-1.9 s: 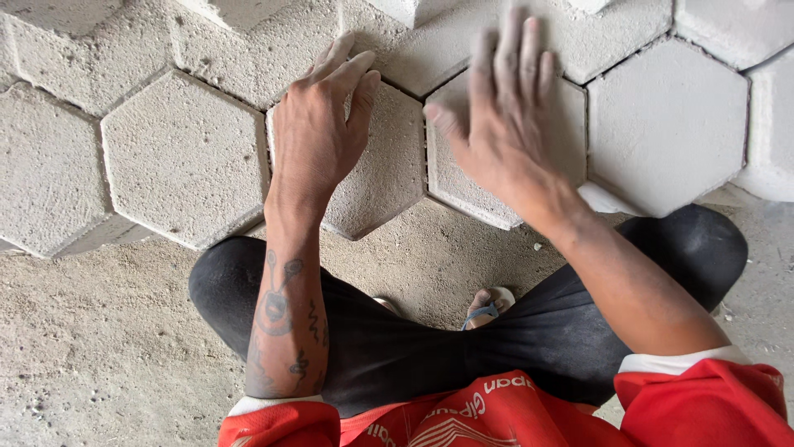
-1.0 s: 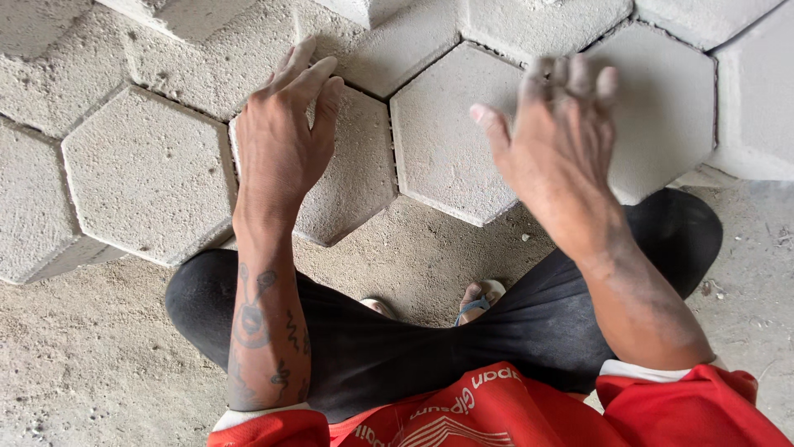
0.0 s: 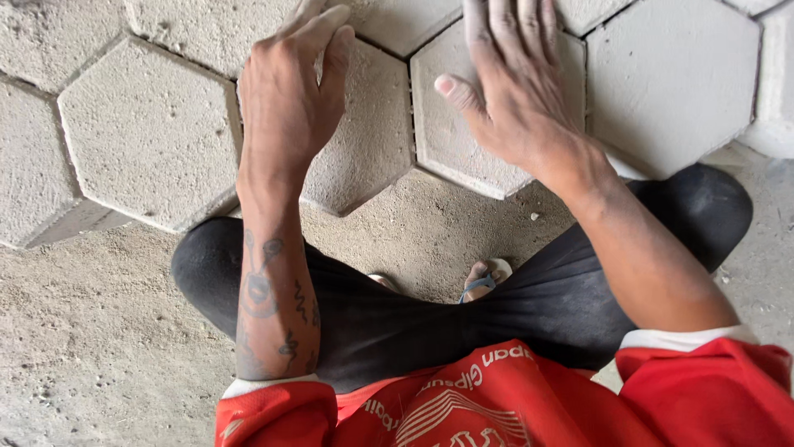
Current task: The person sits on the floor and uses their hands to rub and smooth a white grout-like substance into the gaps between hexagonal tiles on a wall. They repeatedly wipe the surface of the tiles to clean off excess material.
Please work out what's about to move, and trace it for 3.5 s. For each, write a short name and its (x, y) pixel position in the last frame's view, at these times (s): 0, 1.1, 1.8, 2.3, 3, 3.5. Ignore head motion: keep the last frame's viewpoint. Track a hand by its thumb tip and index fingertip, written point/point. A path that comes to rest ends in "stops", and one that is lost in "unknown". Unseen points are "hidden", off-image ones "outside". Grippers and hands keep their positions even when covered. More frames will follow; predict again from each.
left hand: (343, 26)/(344, 45) (378, 46)/(362, 85) (428, 82)/(385, 4) (337, 107)/(303, 51) (415, 109)/(386, 56) (393, 126)/(378, 69)
right hand: (440, 82)/outside (449, 149)/(494, 57) (498, 91)/(525, 19) (501, 112)/(531, 37) (470, 126)/(475, 79) (421, 115)/(470, 65)

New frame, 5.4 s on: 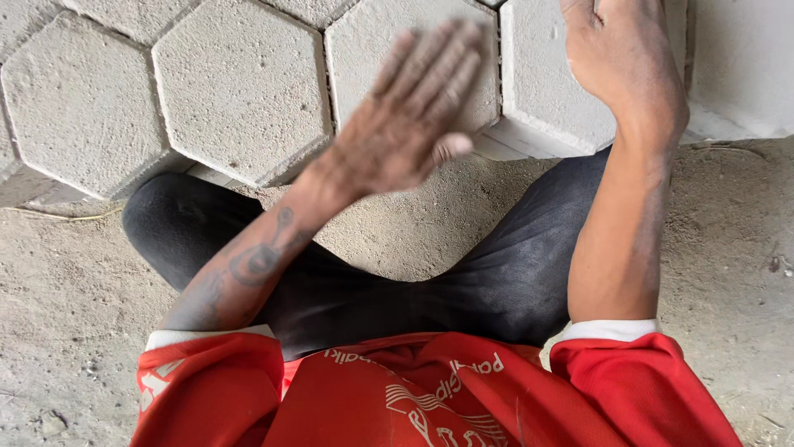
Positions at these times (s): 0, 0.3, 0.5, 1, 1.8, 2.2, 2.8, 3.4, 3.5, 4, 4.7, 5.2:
left hand: (474, 147)/(478, 53) (462, 133)/(459, 40) (490, 188)/(517, 109) (510, 171)/(512, 40) (446, 129)/(432, 16) (427, 119)/(440, 26) outside outside outside outside outside outside

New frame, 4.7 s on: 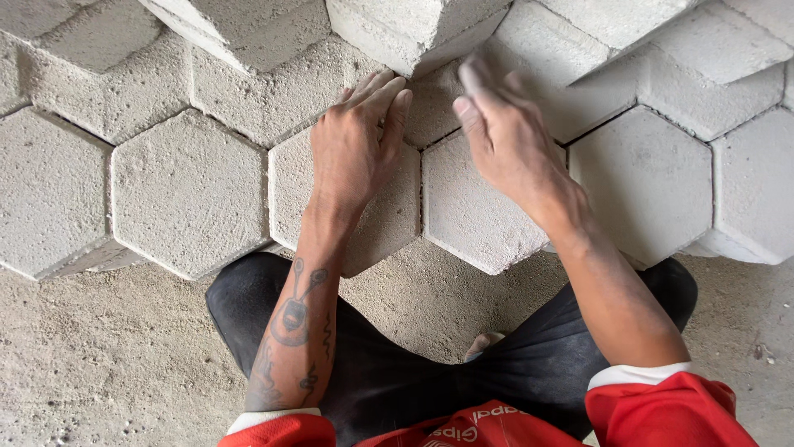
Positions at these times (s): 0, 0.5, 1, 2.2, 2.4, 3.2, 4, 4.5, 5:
left hand: (403, 93)/(404, 97) (407, 95)/(406, 94) (394, 88)/(390, 106) (385, 84)/(383, 90) (374, 86)/(371, 103) (381, 94)/(376, 85) (372, 151)/(388, 148) (362, 160)/(399, 109) (327, 141)/(352, 95)
right hand: (460, 103)/(463, 60) (452, 112)/(462, 61) (427, 154)/(414, 113) (435, 137)/(475, 78) (393, 136)/(432, 80) (433, 164)/(441, 98) (498, 283)/(467, 224) (493, 148)/(518, 98) (426, 157)/(414, 116)

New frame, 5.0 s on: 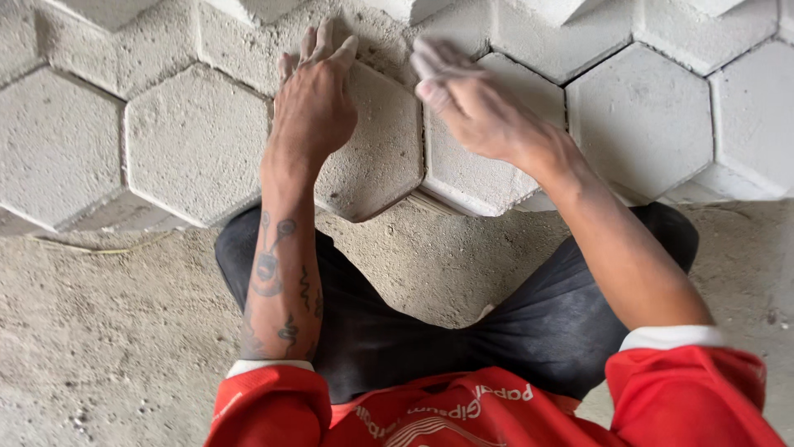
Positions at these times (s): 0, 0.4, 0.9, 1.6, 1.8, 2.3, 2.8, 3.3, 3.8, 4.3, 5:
left hand: (328, 80)/(351, 36) (355, 83)/(355, 85) (359, 70)/(374, 62) (329, 91)/(358, 32) (341, 74)/(356, 54) (329, 94)/(349, 67) (256, 70)/(272, 59) (242, 71)/(254, 86) (246, 77)/(259, 84) (235, 79)/(253, 79) (283, 91)/(291, 70)
right hand: (424, 85)/(412, 54) (464, 139)/(479, 78) (454, 122)/(480, 77) (427, 111)/(470, 103) (423, 116)/(473, 85) (387, 81)/(447, 51) (324, 131)/(341, 61) (288, 220)/(268, 152) (292, 227)/(274, 174) (274, 251)/(243, 183) (329, 248)/(312, 223)

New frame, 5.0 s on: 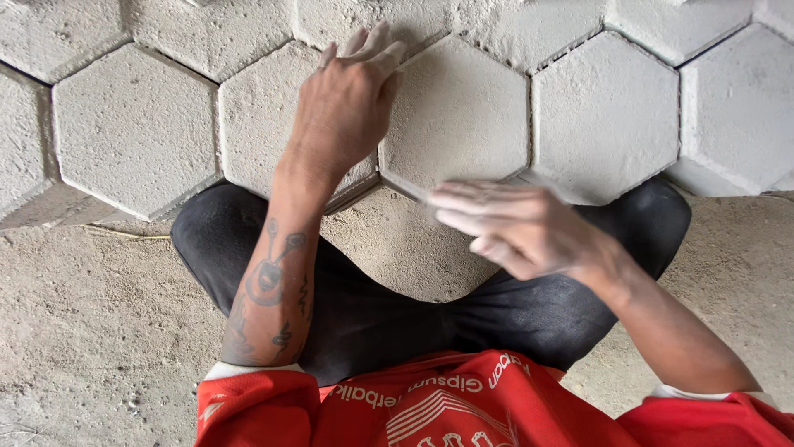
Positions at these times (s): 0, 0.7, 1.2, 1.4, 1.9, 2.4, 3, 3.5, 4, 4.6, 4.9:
left hand: (399, 71)/(403, 48) (366, 74)/(339, 28) (341, 68)/(332, 32) (368, 76)/(374, 42) (464, 126)/(466, 73) (458, 106)/(461, 85) (409, 70)/(409, 48) (353, 45)/(354, 60) (345, 52)/(341, 38) (350, 56)/(350, 42) (354, 57)/(351, 49)
right hand: (473, 243)/(440, 214) (512, 118)/(508, 62) (389, 198)/(378, 101) (410, 274)/(377, 215) (588, 122)/(569, 69) (504, 175)/(536, 118) (471, 86)/(511, 60) (412, 38)/outside (390, 20)/outside (409, 56)/outside (456, 44)/outside

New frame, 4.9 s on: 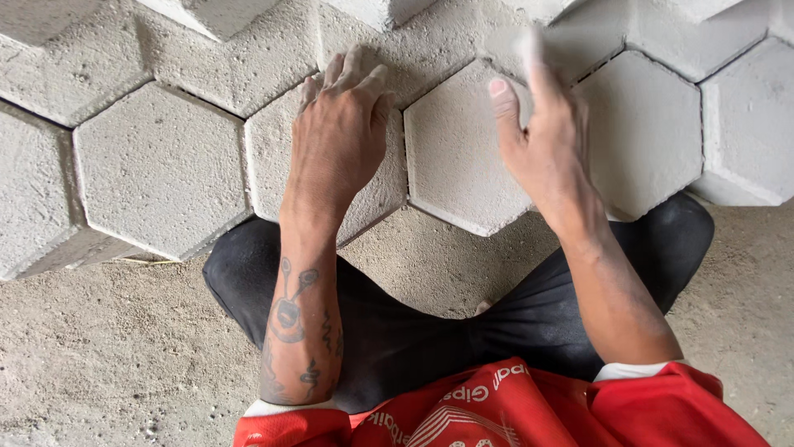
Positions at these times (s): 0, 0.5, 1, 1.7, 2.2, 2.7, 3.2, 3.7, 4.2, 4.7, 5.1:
left hand: (389, 96)/(384, 85) (401, 105)/(393, 74) (408, 107)/(394, 82) (411, 111)/(398, 85) (363, 98)/(362, 73) (361, 102)/(359, 72) (359, 101)/(361, 70) (359, 106)/(362, 77) (363, 110)/(364, 71) (341, 121)/(362, 64) (365, 113)/(363, 73)
right hand: (497, 83)/(534, 24) (485, 117)/(534, 47) (488, 92)/(507, 31) (479, 102)/(498, 34) (415, 73)/(417, 21) (444, 75)/(465, 17) (422, 111)/(426, 70) (381, 96)/(404, 33) (437, 91)/(432, 44) (424, 103)/(416, 80) (412, 65)/(434, 12)

